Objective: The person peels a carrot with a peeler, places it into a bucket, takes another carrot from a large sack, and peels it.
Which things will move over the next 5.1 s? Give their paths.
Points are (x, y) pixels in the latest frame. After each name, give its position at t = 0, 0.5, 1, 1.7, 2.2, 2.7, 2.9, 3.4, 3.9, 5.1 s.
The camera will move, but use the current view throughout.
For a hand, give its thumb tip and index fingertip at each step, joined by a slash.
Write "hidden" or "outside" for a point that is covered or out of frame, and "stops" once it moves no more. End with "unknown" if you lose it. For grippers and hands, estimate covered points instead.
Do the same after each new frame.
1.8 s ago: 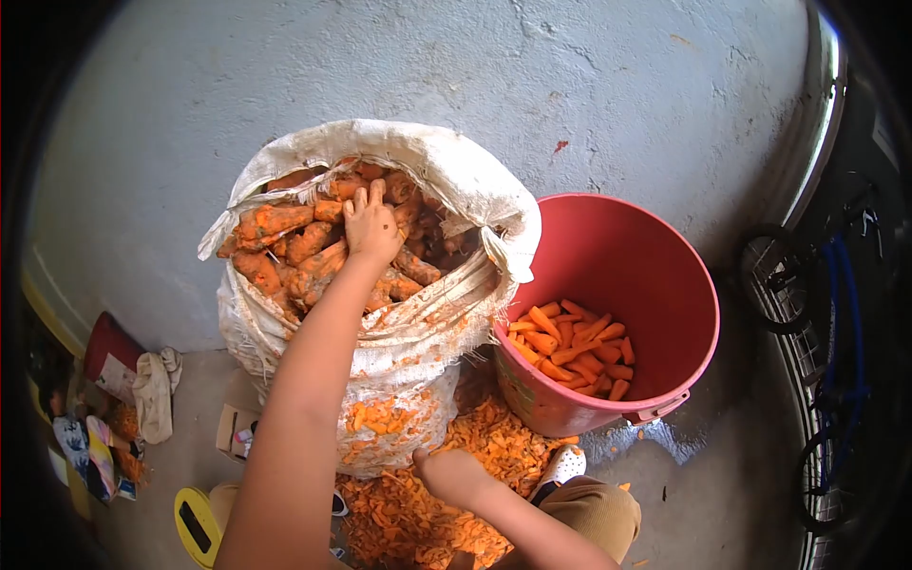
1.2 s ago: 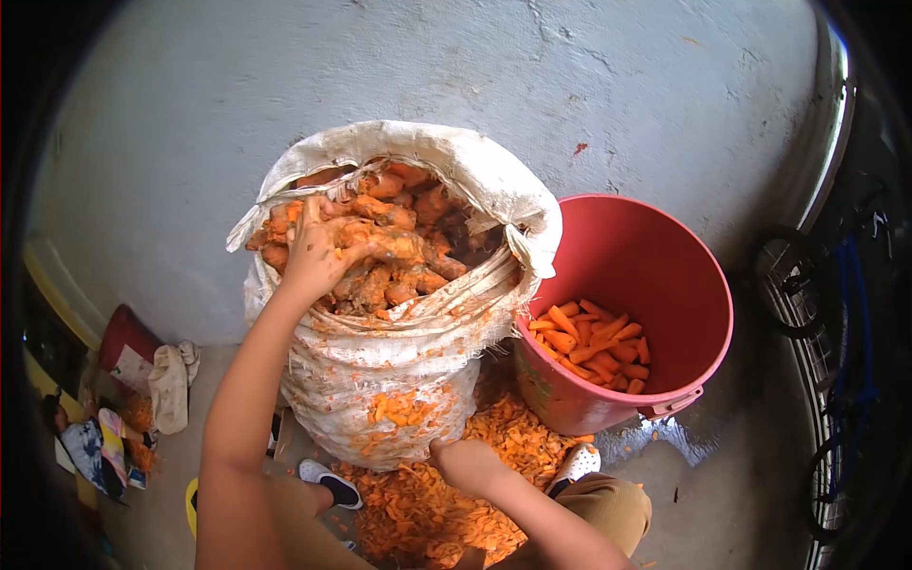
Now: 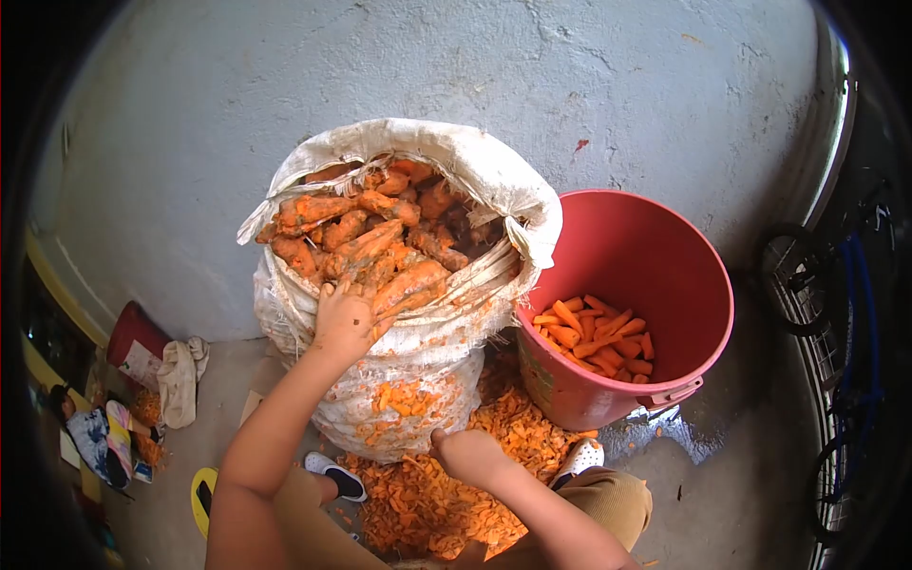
large carrot: (405, 288) (396, 265) (391, 239) (438, 250) (421, 260) (399, 381) (390, 421) (393, 451) (387, 456) (374, 463)
orange-red peeler: hidden hidden hidden hidden hidden (486, 396) (491, 399) (416, 406) (433, 395) (371, 426)
left hand: (390, 318)/(368, 294) (375, 289)/(374, 287) (392, 268)/(366, 258) (428, 273)/(406, 262) (415, 266)/(400, 283) (373, 415)/(402, 407) (376, 466)/(390, 451) (388, 486)/(393, 477) (377, 488)/(377, 492) (368, 491)/(373, 490)
right hand: (435, 451)/(447, 444) (436, 448)/(448, 441) (443, 445)/(453, 439) (435, 444)/(447, 437) (444, 441)/(456, 435) (487, 372)/(485, 376) (511, 354)/(505, 352) (437, 372)/(439, 366) (463, 359)/(460, 357) (379, 399)/(382, 394)

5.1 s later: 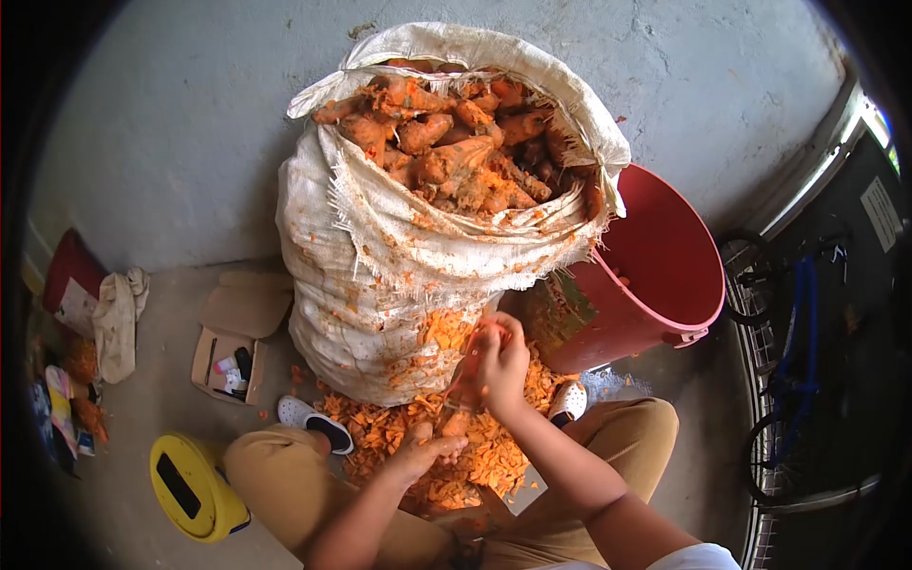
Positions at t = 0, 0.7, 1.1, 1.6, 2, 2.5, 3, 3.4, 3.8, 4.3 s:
orange-red peeler: (477, 358) (499, 335) (533, 323) (528, 324) (485, 359) (474, 369) (543, 341) (480, 370) (473, 366) (462, 370)
left hand: (462, 437)/(460, 435) (450, 433)/(453, 434) (453, 459)/(458, 446) (451, 456)/(456, 453) (453, 446)/(458, 439) (457, 446)/(461, 448) (454, 440)/(440, 416) (458, 438)/(442, 407) (454, 435)/(442, 412) (453, 438)/(443, 416)
right hand: (493, 325)/(491, 319) (532, 290)/(523, 292) (574, 286)/(568, 286) (563, 290)/(557, 289) (507, 321)/(505, 317) (495, 330)/(493, 330) (546, 310)/(551, 308) (497, 328)/(497, 321) (493, 329)/(495, 319) (468, 339)/(468, 328)

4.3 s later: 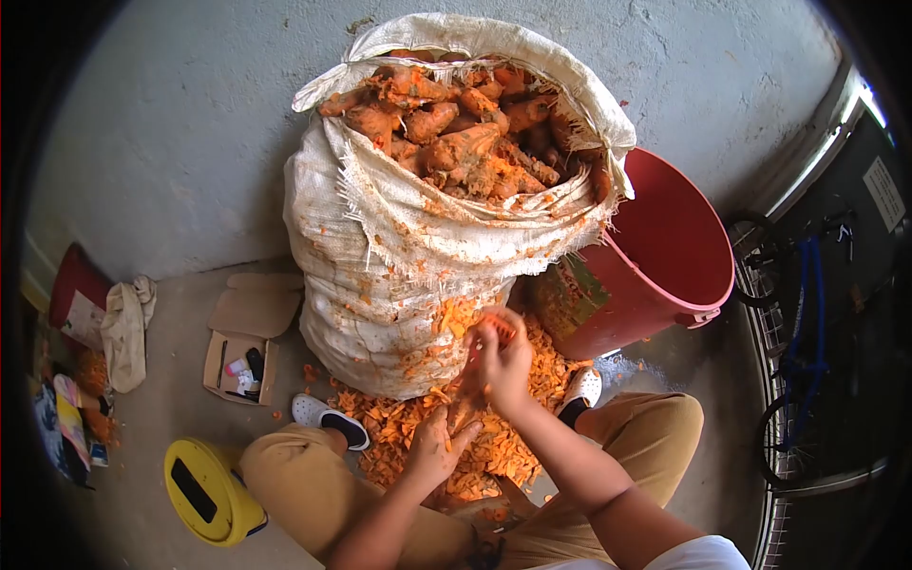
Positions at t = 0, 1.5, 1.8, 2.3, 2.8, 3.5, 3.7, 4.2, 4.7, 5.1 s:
orange-red peeler: (480, 356) (485, 349) (564, 298) (504, 330) (496, 303) (565, 305) (499, 350) (501, 344) (508, 342) (560, 313)
left hand: (472, 426)/(461, 405) (471, 420)/(459, 411) (463, 421)/(450, 414) (473, 423)/(463, 416) (463, 411)/(454, 405) (460, 419)/(436, 387) (464, 419)/(440, 386) (461, 426)/(444, 389) stops
right hand: (485, 324)/(484, 313) (496, 314)/(495, 306) (595, 262)/(593, 259) (523, 296)/(520, 291) (507, 270)/(502, 270) (594, 277)/(593, 271) (526, 311)/(525, 304) (525, 308)/(522, 300) (529, 313)/(525, 307) (595, 285)/(591, 279)

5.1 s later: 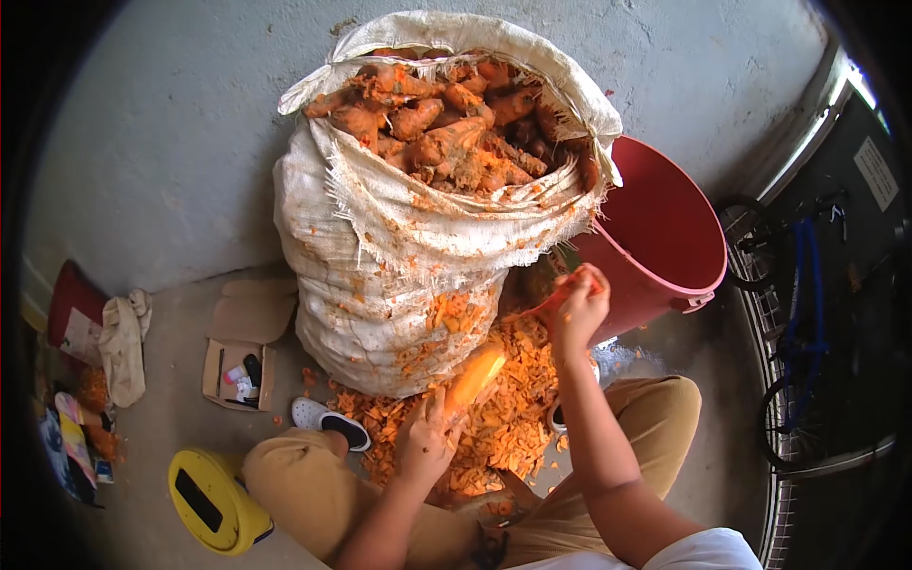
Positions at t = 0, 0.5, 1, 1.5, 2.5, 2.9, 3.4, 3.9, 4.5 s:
orange-red peeler: (553, 302) (566, 298) (565, 305) (571, 308) (543, 320) (490, 359) (489, 360) (517, 327) (509, 341)
left hand: (461, 423)/(441, 390) (459, 419)/(438, 390) (459, 423)/(441, 393) (467, 428)/(450, 398) (472, 418)/(477, 408) (484, 423)/(484, 410) (479, 417)/(479, 405) stops
right hand: (586, 272)/(583, 267) (596, 263)/(595, 259) (588, 268)/(579, 276) (601, 270)/(592, 280) (584, 289)/(582, 286) (508, 321)/(503, 312) (507, 325)/(506, 316) (546, 291)/(539, 285) (530, 305)/(528, 295)

